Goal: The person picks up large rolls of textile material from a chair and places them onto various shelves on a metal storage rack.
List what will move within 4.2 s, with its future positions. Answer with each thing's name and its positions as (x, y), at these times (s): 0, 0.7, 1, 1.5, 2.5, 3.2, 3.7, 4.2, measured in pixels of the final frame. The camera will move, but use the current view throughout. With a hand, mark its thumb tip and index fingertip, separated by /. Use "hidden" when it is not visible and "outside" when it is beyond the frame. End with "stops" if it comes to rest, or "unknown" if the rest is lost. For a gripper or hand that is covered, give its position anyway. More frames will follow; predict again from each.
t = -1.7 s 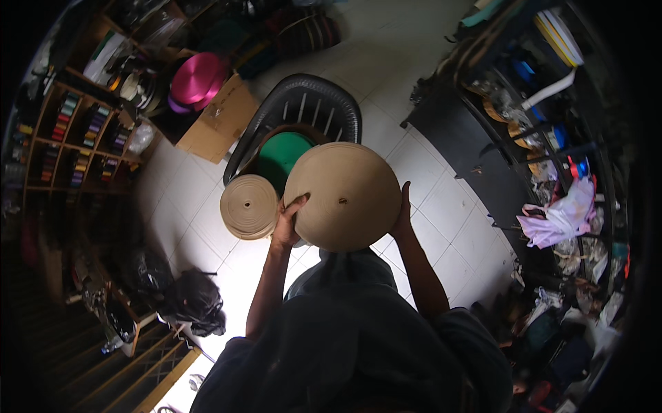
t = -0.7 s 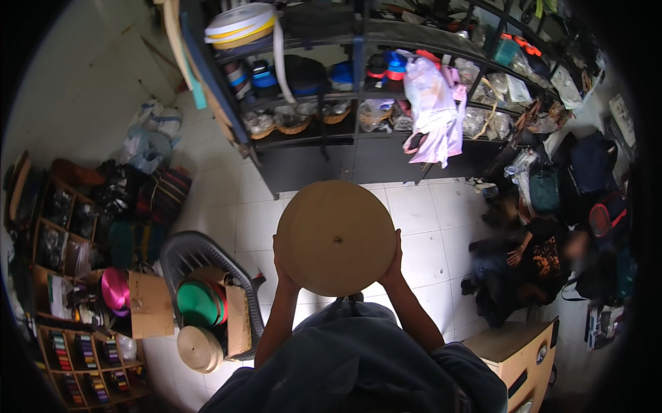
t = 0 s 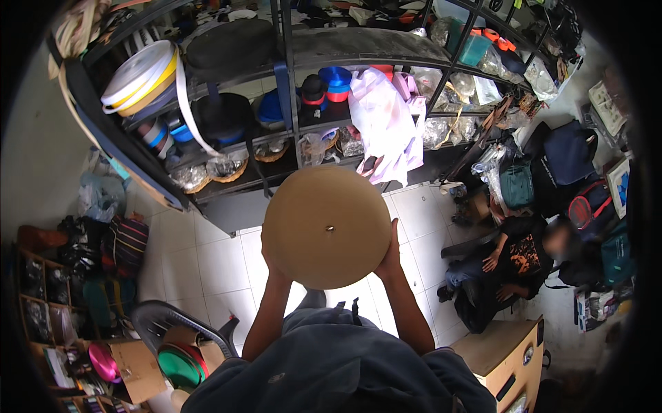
large beige webbing roll: (328, 227) (341, 103) (349, 72) (340, 46) (334, 33) (334, 48) stops
left hand: (293, 235)/(282, 218) (285, 103)/(304, 102) (315, 88)/(302, 82) (353, 79)/(333, 57) (334, 62)/(324, 45) (274, 318)/(255, 320) outside outside
right hand: (395, 220)/(366, 212) (395, 119)/(378, 111) (401, 84)/(382, 79) (378, 63)/(373, 70) (346, 60)/(348, 38) (288, 227)/(272, 214) (260, 372)/(244, 373) (221, 400)/(222, 402)

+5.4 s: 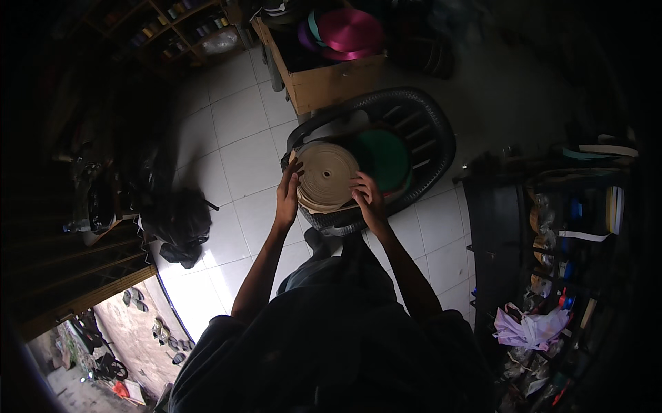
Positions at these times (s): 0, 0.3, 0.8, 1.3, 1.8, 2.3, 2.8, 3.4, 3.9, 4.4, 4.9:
large beige webbing roll: (323, 208) (323, 208) (323, 208) (323, 208) (323, 208) (319, 180) (324, 182) (327, 189) (407, 243) (449, 330) (465, 347)
loosely wound beige webbing roll: (327, 174) (325, 174) (322, 181) (368, 173) (382, 162) stops
left hand: (295, 173)/(295, 159) (301, 172)/(295, 165) (297, 183)/(289, 181) (339, 183)/(341, 172) (356, 179)/(357, 166) (290, 192)/(275, 189) (307, 182)/(301, 191) (304, 176)/(304, 172) (389, 212)/(385, 197) (453, 291)/(447, 287) (478, 319)/(473, 314)
right hand: (354, 190)/(358, 173) (352, 181)/(355, 166) (344, 176)/(344, 173) (385, 171)/(391, 165) (397, 162)/(404, 155) (351, 197)/(353, 192) (341, 201)/(350, 199) (345, 219)/(353, 200) (415, 266)/(413, 251) (441, 342)/(445, 330) (454, 360)/(455, 351)

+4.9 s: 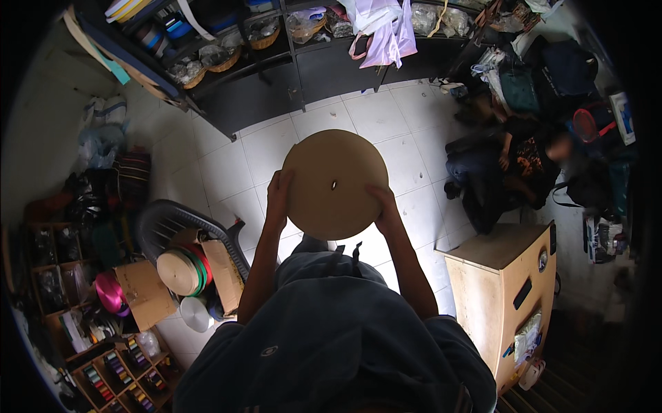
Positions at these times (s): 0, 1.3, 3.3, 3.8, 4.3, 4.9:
large beige webbing roll: (334, 185) outside outside outside outside outside
left hand: (290, 172)/(294, 171) outside unknown
right hand: (370, 188)/(365, 177) outside outside outside outside (237, 34)/(230, 28)

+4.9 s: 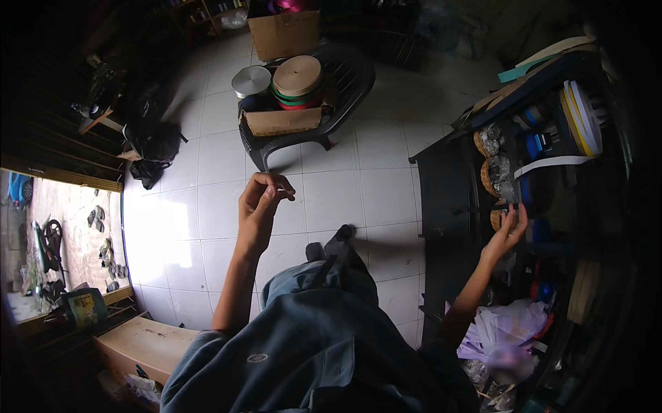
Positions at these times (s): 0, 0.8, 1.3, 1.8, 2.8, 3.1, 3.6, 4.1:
loosely wound beige webbing roll: (297, 75) (297, 75) (297, 75) (298, 86) (291, 80) (302, 76) (360, 123) (411, 226)
left hand: (272, 186)/(278, 190) (240, 95)/(240, 95) (267, 73)/(271, 74) (282, 83)/(283, 84) (275, 65)/(276, 72) (292, 57)/(295, 63) (355, 78)/(353, 84) (428, 171)/(414, 173)
right hand: (514, 212)/(521, 205) (337, 66)/(333, 67) (323, 69)/(325, 69) (314, 86)/(326, 80) (307, 90)/(323, 92) (320, 86)/(334, 89) (371, 145)/(380, 146) (403, 258)/(410, 252)

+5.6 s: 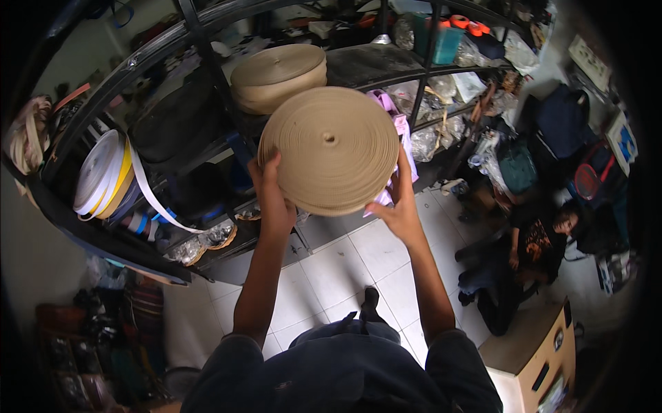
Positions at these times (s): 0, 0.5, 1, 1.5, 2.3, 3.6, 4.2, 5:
loosely wound beige webbing roll: (329, 148) (298, 62) (274, 55) (271, 57) (273, 59) (283, 51) (314, 108) (285, 269)
left hand: (273, 155)/(270, 151) (251, 63)/(238, 75) (224, 65)/(218, 73) (222, 68)/(222, 74) (222, 71)/(222, 80) (269, 50)/(232, 52) (271, 142)/(253, 129) (265, 305)/(252, 300)
right hand: (365, 209)/(400, 144) (335, 87)/(351, 48) (310, 61)/(318, 34) (303, 65)/(314, 39) (303, 67)/(315, 42) (313, 68)/(314, 45) (370, 96)/(347, 89) (311, 222)/(294, 228)

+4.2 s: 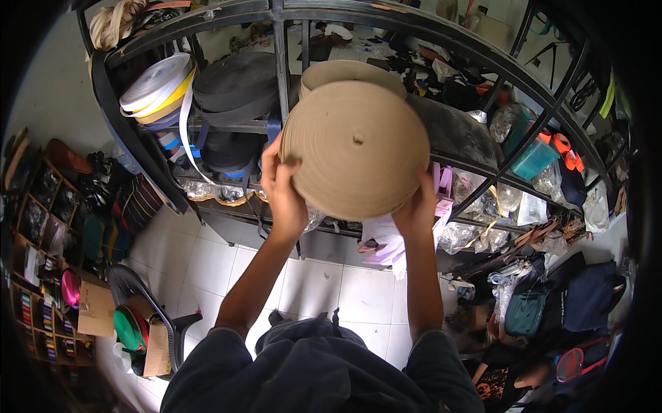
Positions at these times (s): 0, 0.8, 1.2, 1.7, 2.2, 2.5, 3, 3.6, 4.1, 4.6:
loosely wound beige webbing roll: (356, 148) (248, 262) (168, 330) (147, 363) (132, 332) (128, 322) (127, 325) (131, 319) (193, 305) (267, 263)
left hand: (292, 157)/(289, 134) (208, 278)/(208, 265) (149, 358)/(150, 348) (140, 384)/(140, 378) (116, 344)/(120, 341) (111, 331)/(116, 328) (108, 334)/(114, 329) (115, 320)/(122, 313) (165, 282)/(181, 274) (218, 231)/(245, 226)
right hand: (419, 169)/(405, 148) (296, 243)/(282, 235) (182, 293)/(180, 294) (141, 330)/(150, 334) (129, 306)/(138, 309) (128, 297)/(136, 300) (130, 300)/(138, 301) (139, 310)/(140, 298) (221, 313)/(237, 296) (260, 330)/(334, 296)

